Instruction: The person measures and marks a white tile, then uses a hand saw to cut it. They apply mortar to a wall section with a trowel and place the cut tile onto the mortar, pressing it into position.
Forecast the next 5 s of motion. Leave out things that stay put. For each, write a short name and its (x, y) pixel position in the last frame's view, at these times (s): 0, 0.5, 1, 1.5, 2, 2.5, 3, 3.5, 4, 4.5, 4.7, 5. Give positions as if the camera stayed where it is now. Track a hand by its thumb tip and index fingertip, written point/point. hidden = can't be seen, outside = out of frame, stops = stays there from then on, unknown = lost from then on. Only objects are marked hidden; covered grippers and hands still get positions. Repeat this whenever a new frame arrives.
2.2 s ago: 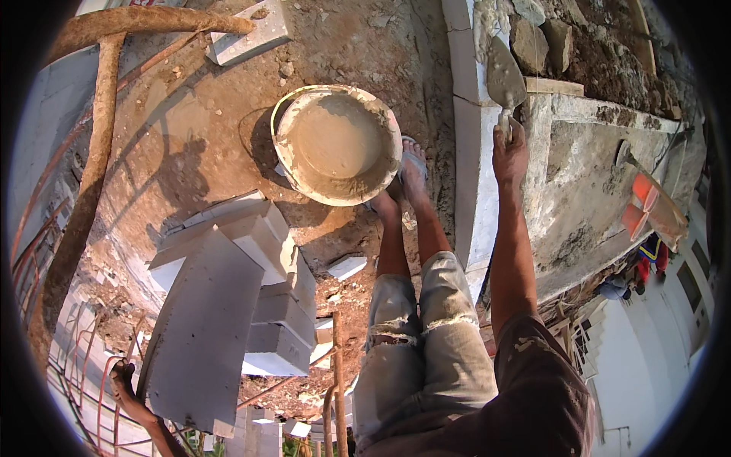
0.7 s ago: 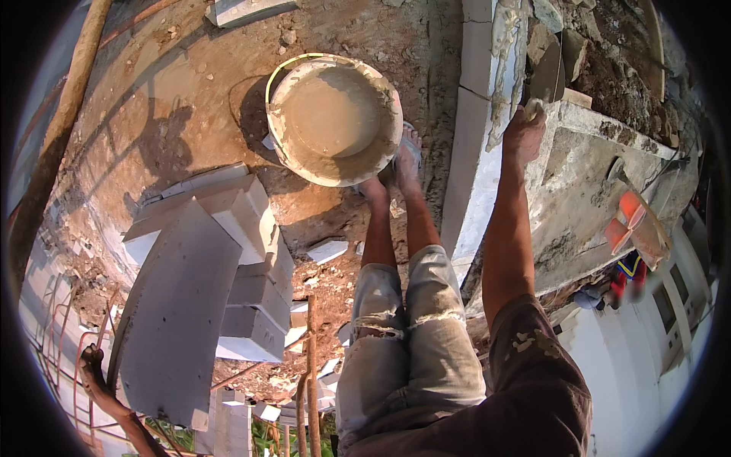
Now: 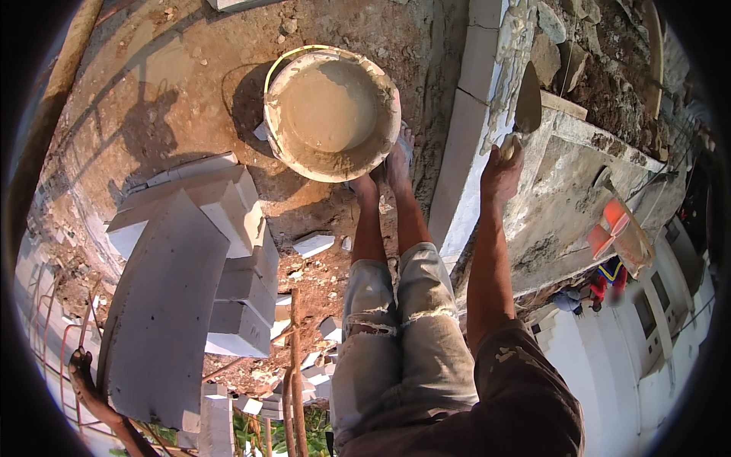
pointed mortar trowel: (525, 112) (534, 109) (516, 110) (340, 117) (449, 147) (487, 186) (529, 146) (385, 132) (365, 143) (483, 194) (474, 214) (470, 234)
large white concrete block: (162, 308) (162, 306) (163, 310) (158, 316) (157, 310) (143, 297) (138, 278) (135, 289) stops
left hand: (78, 371)/(72, 354) (80, 374)/(72, 353) (77, 373)/(72, 353) (62, 353)/(64, 335) (59, 349)/(61, 326) (46, 340)/(45, 318) (43, 315)/(39, 298) (43, 314)/(34, 301) unknown
right hand: (496, 145)/(516, 136) (497, 142)/(519, 137) (491, 146)/(510, 141) (340, 147)/(348, 134) (445, 198)/(444, 185) (471, 216)/(484, 210) (500, 171)/(516, 166) (392, 177)/(401, 161) (371, 186)/(375, 177) (460, 229)/(465, 221) (457, 245)/(468, 238) (450, 260)/(462, 255)

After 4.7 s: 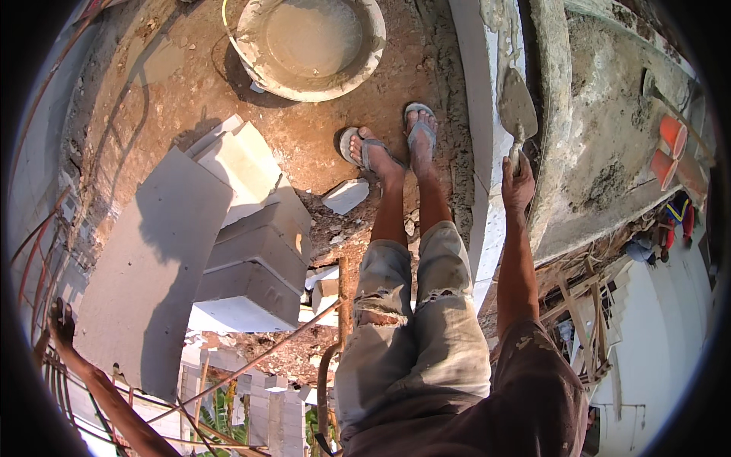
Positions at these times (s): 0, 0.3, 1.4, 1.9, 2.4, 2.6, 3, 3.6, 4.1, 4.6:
pointed mortar trowel: (517, 117) (522, 145) (512, 94) (325, 27) (410, 64) (511, 132) (509, 188) (529, 133) (522, 159) (356, 49)
large white concrete block: (153, 270) (152, 269) hidden hidden (158, 270) (153, 261) (143, 262) (144, 268) (150, 280) (146, 298)
right hand: (507, 158)/(520, 151) (505, 182)/(519, 176) (502, 131)/(524, 124) (333, 50)/(345, 41) (427, 121)/(426, 117) (492, 179)/(497, 172) (494, 225)/(504, 221) (511, 167)/(527, 164) (497, 187)/(513, 187) (389, 96)/(404, 77)

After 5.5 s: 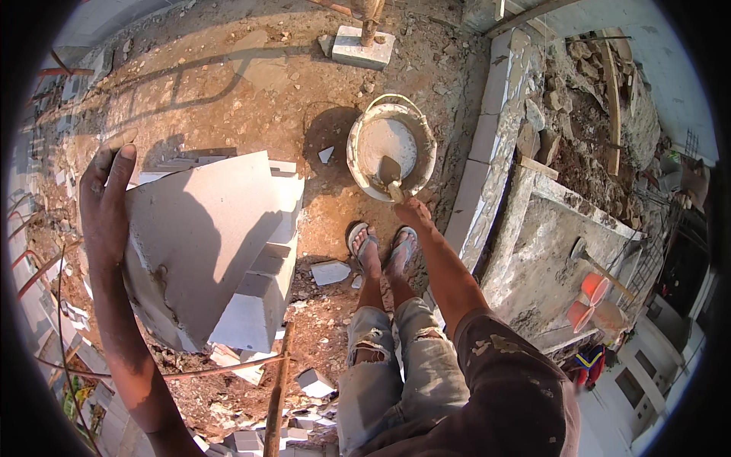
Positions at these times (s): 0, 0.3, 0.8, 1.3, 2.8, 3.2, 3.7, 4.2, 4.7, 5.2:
large white concrete block: (200, 240) (198, 235) (204, 228) (215, 211) (300, 287) (248, 314) (235, 309) (225, 303) stops
left hand: (124, 144)/(130, 158) (120, 137)/(126, 158) (148, 144)/(126, 137) (181, 174)/(154, 144) (268, 288)/(232, 281) (228, 370)/(230, 348) (223, 363)/(236, 349) (314, 395)/(304, 370) (363, 446)/(357, 426) (468, 387)/(471, 375)
right hand: (401, 205)/(407, 201) (394, 206)/(399, 195) (457, 277)/(461, 264) (506, 293)/(505, 280) (334, 299)/(334, 297) (269, 329)/(257, 288) (242, 324)/(231, 282) outside (336, 375)/(312, 349) (321, 365)/(312, 353)

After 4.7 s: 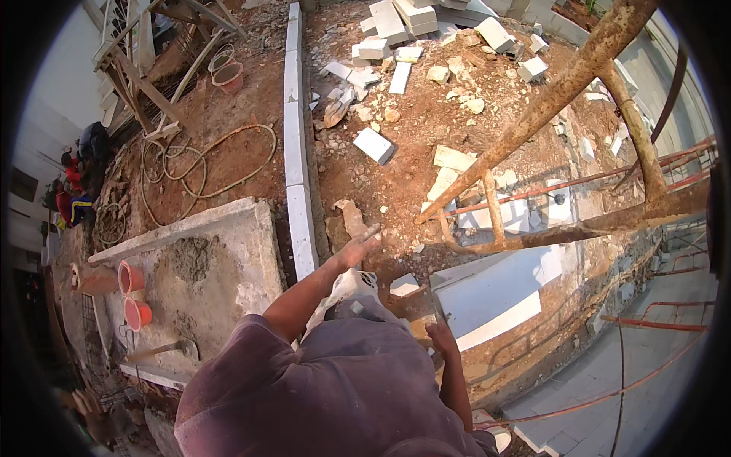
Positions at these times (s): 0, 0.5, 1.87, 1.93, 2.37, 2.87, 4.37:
hand saw with green handle: hidden hidden outside outside outside outside (392, 1)
left hand: (380, 238)/(380, 231) (264, 262)/(263, 266) (282, 138)/(277, 146) (272, 127)/(268, 135) (262, 77)/(259, 79) (274, 38)/(274, 40) outside
right hand: (431, 325)/(440, 316) (425, 287)/(429, 280) (400, 100)/(400, 104) (391, 96)/(391, 99) (375, 85)/(376, 89) (360, 21)/(361, 26) outside

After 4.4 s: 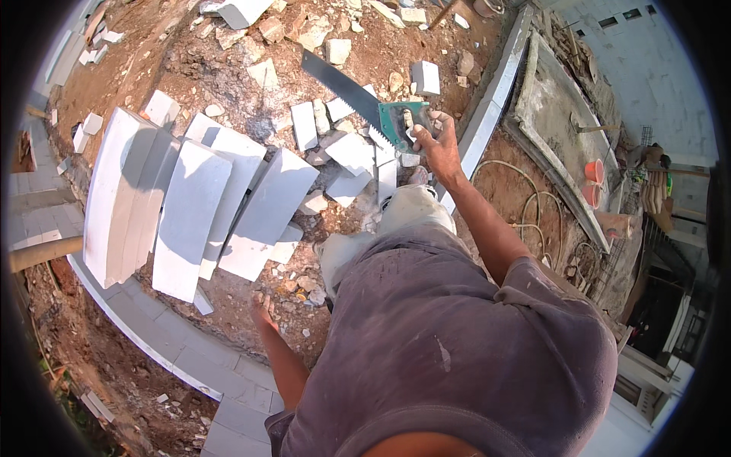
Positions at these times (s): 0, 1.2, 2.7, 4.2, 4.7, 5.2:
hand saw with green handle: (365, 104) (536, 38) outside outside outside outside
left hand: (254, 296)/(254, 294) (381, 53)/(377, 55) outside outside outside outside
right hand: (416, 128)/(429, 117) (547, 54)/(545, 56) outside outside outside outside

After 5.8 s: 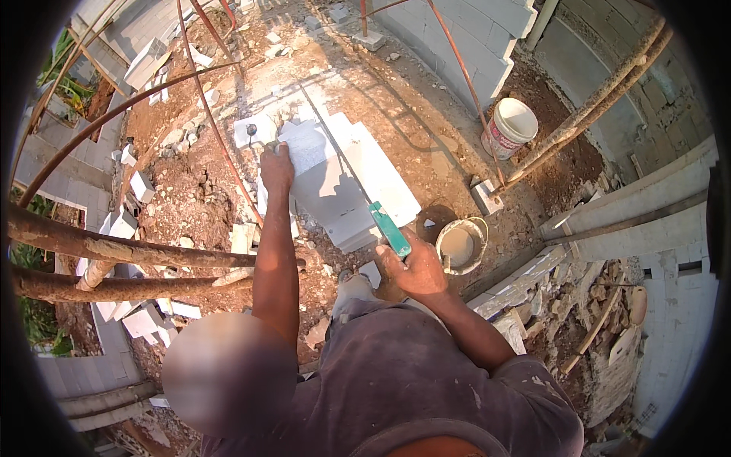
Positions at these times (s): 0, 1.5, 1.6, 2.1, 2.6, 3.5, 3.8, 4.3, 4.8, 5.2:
hand saw with green handle: (359, 185) (349, 180) (380, 219) (379, 221) (394, 238) (358, 191) (350, 143) (341, 136) (333, 193) (326, 212)
left hand: (282, 143)/(274, 143) (302, 136)/(293, 140) (305, 135)/(297, 138) (290, 134)/(283, 136) (289, 131)/(280, 134) (294, 136)/(286, 140) (306, 134)/(297, 136) (309, 133)/(301, 136) (276, 144)/(275, 151) (281, 149)/(280, 151)
right hand: (380, 248)/(390, 240) (394, 240)/(405, 227) (421, 294)/(430, 279) (407, 286)/(419, 267) (414, 304)/(421, 287) (397, 257)/(406, 240) (380, 212)/(392, 198) (372, 191)/(387, 182) (378, 256)/(390, 241) (375, 279)/(388, 262)

